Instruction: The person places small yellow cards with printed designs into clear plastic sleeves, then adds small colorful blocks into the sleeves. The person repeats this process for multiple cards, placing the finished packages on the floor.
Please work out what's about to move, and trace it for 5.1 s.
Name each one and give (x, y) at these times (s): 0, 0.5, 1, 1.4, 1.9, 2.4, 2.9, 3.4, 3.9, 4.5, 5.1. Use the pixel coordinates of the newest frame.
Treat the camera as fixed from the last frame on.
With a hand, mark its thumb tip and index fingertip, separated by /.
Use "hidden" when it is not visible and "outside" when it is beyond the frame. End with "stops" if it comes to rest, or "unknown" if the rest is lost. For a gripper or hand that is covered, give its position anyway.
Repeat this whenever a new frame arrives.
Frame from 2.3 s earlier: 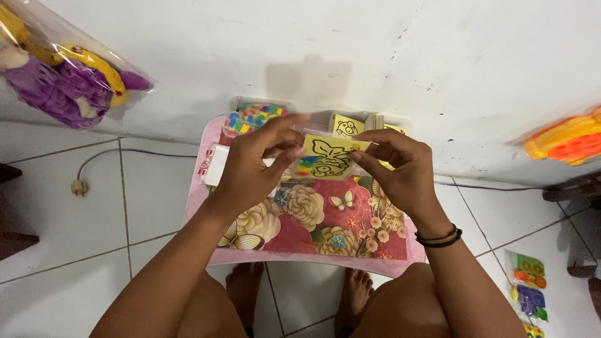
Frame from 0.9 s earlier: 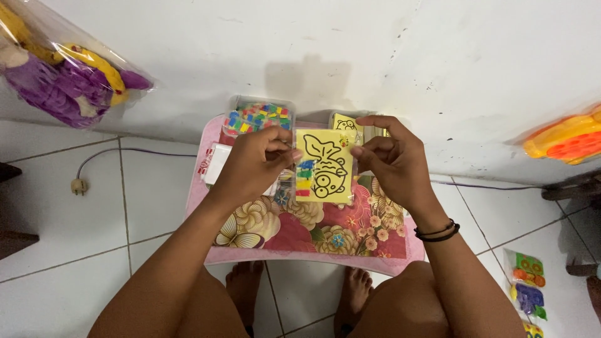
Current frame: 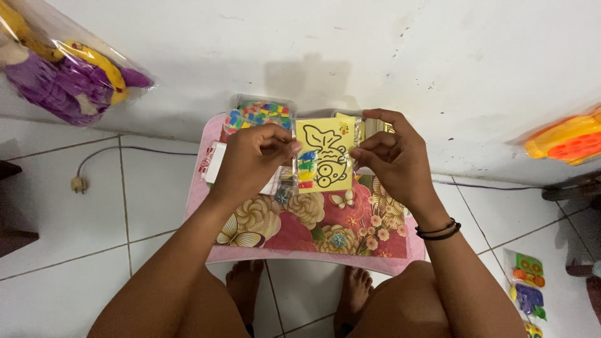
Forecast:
packaged yellow fish card with colorful blocks: (325, 154) (324, 154) (337, 154) (398, 143) (448, 170) (400, 190) (400, 194) (398, 196) stops
left hand: (297, 145)/(299, 142) (294, 150)/(296, 144) (311, 152)/(312, 147) (361, 168)/(366, 150) (407, 199)/(420, 180) (380, 220)/(402, 204) (373, 218)/(395, 205) (370, 220)/(384, 211) (368, 218)/(379, 213) (365, 217)/(370, 215) (364, 217)/(373, 211)
right hand: (352, 154)/(364, 114) (350, 161)/(365, 111) (368, 155)/(382, 111) (431, 142)/(455, 106) (469, 178)/(483, 168) (416, 193)/(418, 188) (419, 195)/(414, 191) (415, 197)/(415, 193) (416, 198)/(417, 193) (418, 203)/(418, 196) (422, 201)/(423, 198)

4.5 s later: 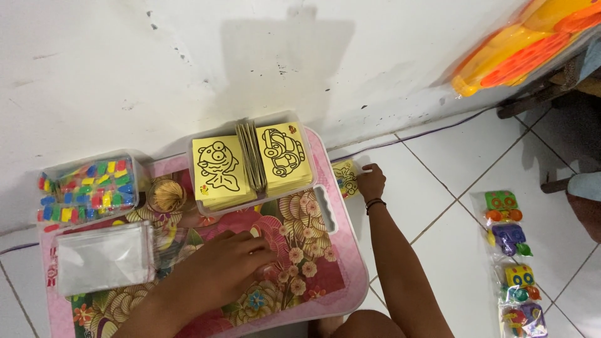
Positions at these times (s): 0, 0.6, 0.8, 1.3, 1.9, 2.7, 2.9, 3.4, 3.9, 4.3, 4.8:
stack of clear plastic sleeves: (105, 258) (105, 258) (105, 258) (105, 258) (105, 258) (105, 258) (105, 258) (109, 271) (41, 308) outside outside
left hand: (265, 273)/(274, 262) (263, 273)/(274, 260) (254, 270)/(270, 252) (219, 288)/(237, 263) (135, 301)/(160, 264) (116, 304)/(137, 288) (118, 303)/(136, 288) (124, 301)/(140, 284) (117, 308)/(139, 286) (106, 308)/(134, 278) (110, 307)/(134, 286)
right hand: (364, 180)/(363, 171) (367, 177)/(367, 171) (364, 176)/(366, 172) (333, 181)/(334, 174) (226, 253)/(217, 235) (206, 256)/(178, 223) (212, 226)/(200, 222) (199, 250)/(196, 248) (198, 244)/(184, 238) (177, 244)/(167, 235) (200, 233)/(198, 241)

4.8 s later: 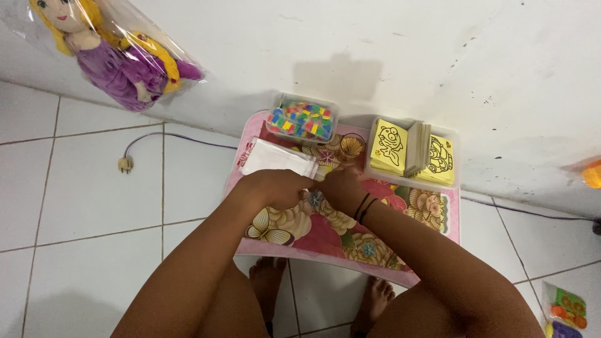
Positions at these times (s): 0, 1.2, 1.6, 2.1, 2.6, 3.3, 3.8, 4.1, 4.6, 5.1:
clear plastic sleeve: (317, 178) (379, 197) (373, 188) (374, 195) (372, 170) (369, 182) (352, 183) (361, 167) (368, 164) (352, 157)
left hand: (304, 196)/(309, 194) (353, 198)/(356, 189) (350, 197)/(346, 187) (373, 193)/(374, 188) (354, 179)/(353, 169) (375, 176)/(373, 157) (356, 183)/(365, 146) (346, 168)/(358, 147) (345, 165)/(346, 165) (337, 164)/(337, 166)
right hand: (335, 189)/(331, 194) (402, 159)/(370, 170) (393, 179)/(385, 174) (377, 186)/(376, 178) (395, 160)/(388, 146) (378, 165)/(364, 164) (366, 195)/(363, 175) (382, 173)/(379, 167) (400, 140)/(388, 147) (385, 165)/(386, 155)

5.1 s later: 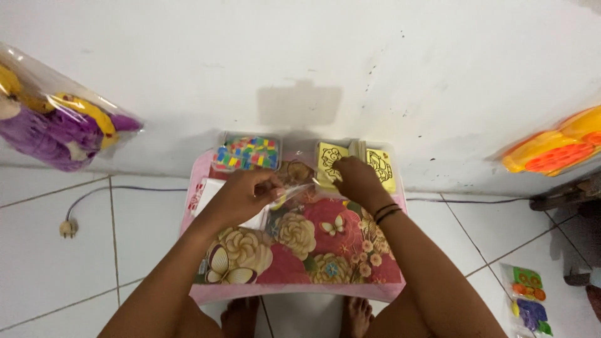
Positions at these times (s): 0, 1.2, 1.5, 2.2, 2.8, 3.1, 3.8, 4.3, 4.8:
clear plastic sleeve: (293, 183) (289, 197) (295, 196) (295, 201) (294, 197) (293, 190) (291, 178) (292, 189) (294, 189)
yellow card with fish drawing: (332, 161) (353, 137) (354, 140) (334, 157) (358, 129) (351, 151) (353, 153) (342, 162) (335, 167)
left hand: (279, 193)/(280, 194) (278, 200)/(279, 198) (284, 206)/(289, 206) (290, 209)/(291, 202) (283, 203)/(285, 199) (278, 203)/(281, 196) (277, 190)/(282, 186) (277, 193)/(288, 182) (275, 199)/(292, 183)
right hand: (335, 183)/(334, 173) (384, 154)/(384, 132) (379, 154)/(385, 143) (359, 164)/(366, 155) (383, 160)/(385, 125) (371, 162)/(373, 143) (361, 155)/(358, 149) (361, 156)/(362, 162) (349, 165)/(347, 161)

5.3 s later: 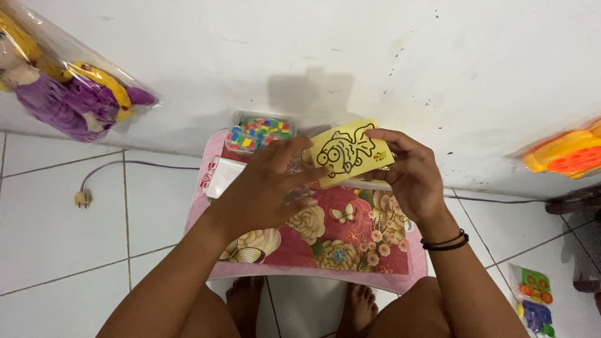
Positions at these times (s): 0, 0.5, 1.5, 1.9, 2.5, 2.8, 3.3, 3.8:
clear plastic sleeve: (308, 169) (322, 162) (328, 185) (312, 204) (318, 184) (318, 190) (330, 161) (308, 197)
yellow card with fish drawing: (349, 151) (351, 152) (328, 185) (312, 205) (318, 185) (317, 192) (328, 162) (307, 198)
left hand: (312, 201)/(329, 174) (326, 210)/(341, 175) (318, 187)/(320, 191) (318, 180)/(318, 188) (319, 180)/(321, 167) (315, 186)/(316, 164) (304, 164)/(291, 131) (300, 193)/(302, 167)
right hand: (391, 161)/(370, 133) (353, 172)/(372, 139) (354, 170)/(358, 145) (338, 185)/(326, 177) (338, 176)/(343, 166) (340, 177)/(340, 169) (368, 151)/(369, 151) (333, 180)/(332, 176)

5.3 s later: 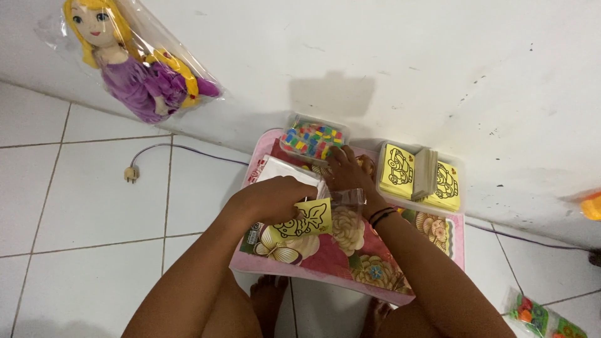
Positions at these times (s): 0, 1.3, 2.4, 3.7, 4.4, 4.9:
clear plastic sleeve: (310, 216) (346, 205) (372, 225) (368, 226) (362, 229) (330, 199)
yellow card with fish drawing: (302, 219) (342, 207) (367, 227) (365, 227) (360, 230) (326, 200)
small strip of colorful blocks: hidden (419, 178) (392, 209) (362, 207) (352, 211) (319, 185)
left hand: (301, 214)/(317, 201) (339, 204)/(354, 174) (367, 224)/(386, 194) (371, 218)/(379, 187) (355, 222)/(360, 208) (316, 195)/(333, 174)
right hand: (328, 175)/(328, 160) (418, 181)/(425, 150) (398, 213)/(393, 173) (363, 207)/(363, 202) (359, 213)/(362, 209) (396, 174)/(394, 167)

